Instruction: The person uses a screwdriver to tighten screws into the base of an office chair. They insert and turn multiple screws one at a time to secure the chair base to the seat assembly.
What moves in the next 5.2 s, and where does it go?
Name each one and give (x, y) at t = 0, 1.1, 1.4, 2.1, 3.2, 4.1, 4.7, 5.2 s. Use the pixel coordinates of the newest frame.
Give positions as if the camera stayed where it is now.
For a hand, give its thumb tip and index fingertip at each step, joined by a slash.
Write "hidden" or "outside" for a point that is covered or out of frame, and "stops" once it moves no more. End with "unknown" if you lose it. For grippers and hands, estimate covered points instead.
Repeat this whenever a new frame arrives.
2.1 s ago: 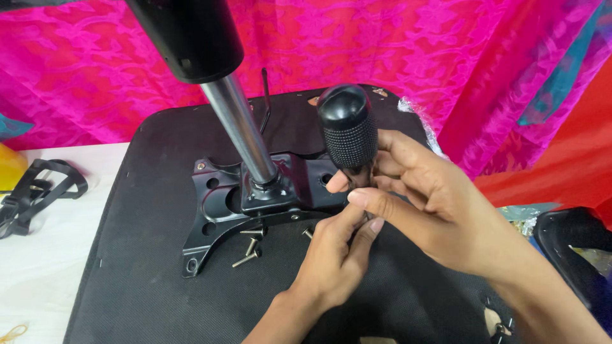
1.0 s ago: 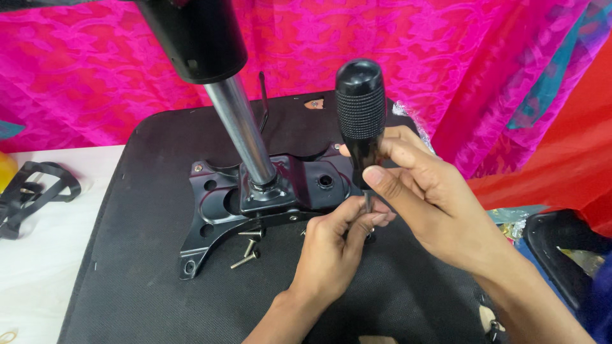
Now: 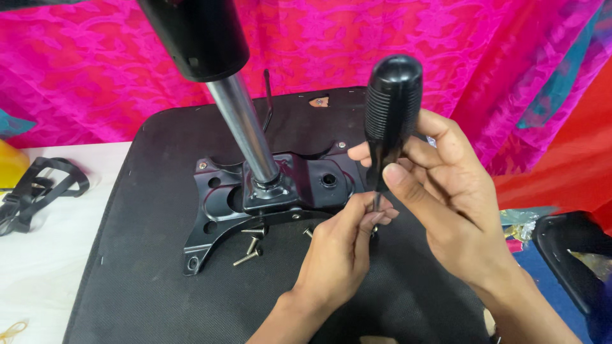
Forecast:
black-handled screwdriver: (385, 148) (418, 169) (386, 160) (370, 156) (399, 156) (382, 154) (419, 150) (436, 168)
left hand: (376, 211)/(385, 203) (381, 218)/(377, 214) (378, 225)/(385, 211) (381, 222)/(384, 212) (376, 222)/(382, 214) (382, 228)/(380, 209) (389, 229)/(388, 215) (390, 236)/(382, 217)
right hand: (394, 172)/(396, 115) (375, 199)/(414, 102) (377, 186)/(377, 145) (377, 184)/(374, 129) (362, 189)/(370, 145) (367, 188)/(365, 138) (376, 182)/(371, 130) (367, 188)/(381, 136)

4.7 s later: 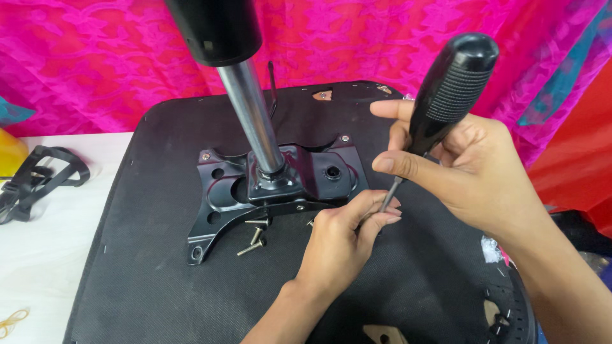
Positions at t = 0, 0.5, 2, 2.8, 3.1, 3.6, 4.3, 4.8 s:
black-handled screwdriver: (427, 134) (444, 151) (387, 146) (403, 140) (430, 123) (437, 43) (230, 74) (201, 71)
silver screw: hidden hidden hidden (359, 240) (352, 231) (297, 225) (264, 233) (264, 233)
left hand: (394, 215)/(393, 201) (394, 222)/(386, 204) (391, 225)/(384, 219) (370, 234)/(394, 194) (358, 232)/(383, 193) (299, 244)/(310, 208) (192, 161)/(184, 141) (197, 159)/(190, 145)
right hand: (383, 165)/(380, 115) (375, 171)/(389, 120) (382, 184)/(397, 79) (395, 167)/(410, 85) (421, 137)/(442, 64) (422, 73)/outside (230, 77)/(235, 62) (198, 83)/(205, 36)

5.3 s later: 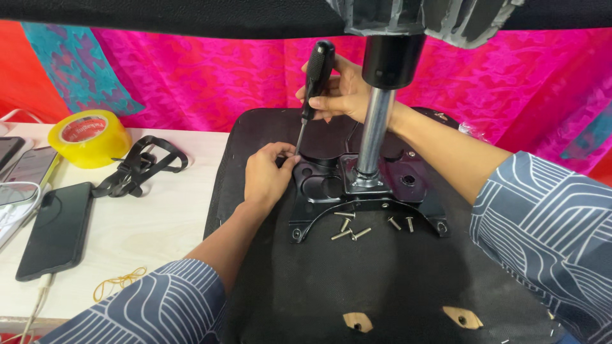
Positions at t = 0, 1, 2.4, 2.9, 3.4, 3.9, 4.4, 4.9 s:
black-handled screwdriver: (314, 91) (310, 83) (301, 82) (325, 87) (311, 84) (293, 82) (298, 80) (308, 85)
left hand: (297, 159)/(293, 150) (299, 155)/(295, 147) (299, 145)/(296, 145) (304, 147)/(305, 142) (302, 138)/(304, 116) (299, 142)/(303, 138) (304, 144)/(301, 140) (306, 142)/(315, 134)
right hand: (311, 104)/(306, 68) (310, 97)/(308, 57) (302, 102)/(300, 89) (307, 112)/(318, 101) (298, 109)/(299, 95) (294, 111)/(286, 95) (292, 97)/(287, 73) (301, 122)/(283, 86)

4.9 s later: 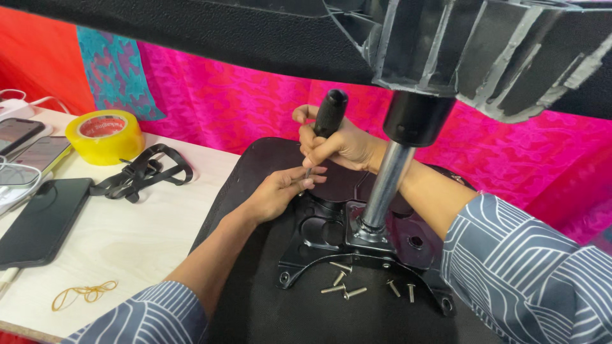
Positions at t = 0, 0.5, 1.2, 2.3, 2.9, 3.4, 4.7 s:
left hand: (312, 180)/(323, 174) (310, 181)/(317, 185) (312, 179)/(317, 180) (313, 176)/(313, 168) (315, 178)/(310, 173) (302, 181)/(312, 167) (309, 182)/(311, 177)
right hand: (309, 161)/(299, 123) (308, 155)/(320, 134) (310, 153)/(305, 133) (304, 139)/(312, 133) (315, 143)/(315, 125) (312, 144)/(308, 128) (311, 160)/(310, 132)

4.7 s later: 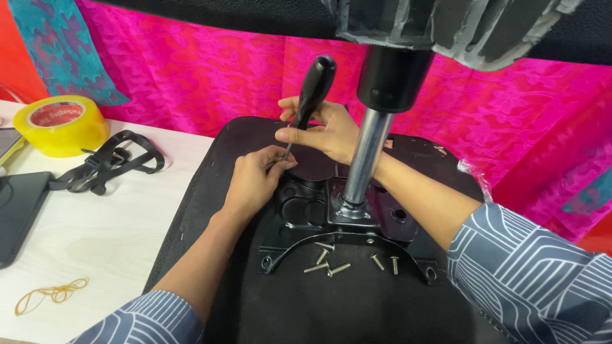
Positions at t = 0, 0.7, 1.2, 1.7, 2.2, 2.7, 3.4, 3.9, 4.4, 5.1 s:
black-handled screwdriver: (306, 107) (263, 106) (284, 94) (293, 98) (290, 98) (293, 104) (292, 106) (291, 100) (302, 106) (295, 100)
left hand: (286, 162)/(288, 157) (290, 162)/(281, 157) (285, 154)/(283, 138) (282, 154)/(287, 148) (288, 154)/(283, 154) (287, 158)/(291, 157) (290, 156)/(282, 138) (285, 153)/(290, 152) (291, 159)/(284, 155) (284, 155)/(289, 148)
right hand: (285, 139)/(283, 109) (277, 122)/(282, 108) (279, 114)/(281, 103) (287, 114)/(281, 107) (284, 122)/(281, 104) (281, 128)/(278, 121) (279, 135)/(284, 114) (283, 123)/(280, 107) (284, 130)/(285, 99) (288, 115)/(289, 101)

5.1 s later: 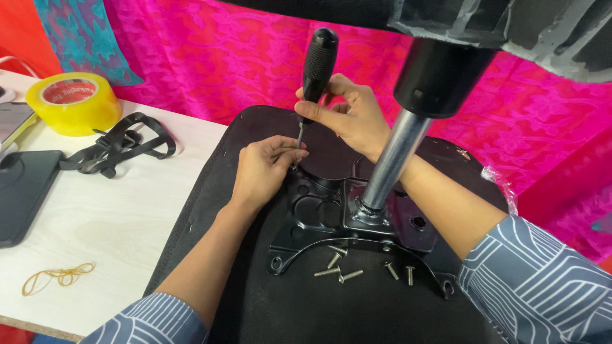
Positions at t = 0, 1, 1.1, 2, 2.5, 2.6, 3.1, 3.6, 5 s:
black-handled screwdriver: (312, 94) (325, 102) (324, 99) (330, 98) (309, 90) (308, 90) (303, 105) (306, 88) (335, 113)
left hand: (295, 152)/(300, 144) (296, 154)/(297, 152) (296, 154)/(297, 153) (304, 156)/(294, 155) (305, 152)/(304, 140) (300, 148)/(301, 144) (306, 159)/(289, 153) (294, 145)/(301, 151) (307, 157)/(288, 160)
right hand: (302, 110)/(304, 95) (298, 127)/(305, 110) (300, 127)/(306, 96) (303, 123)/(312, 89) (306, 120)/(310, 77) (304, 120)/(301, 86) (293, 134)/(289, 116) (300, 113)/(292, 91) (293, 137)/(301, 112)

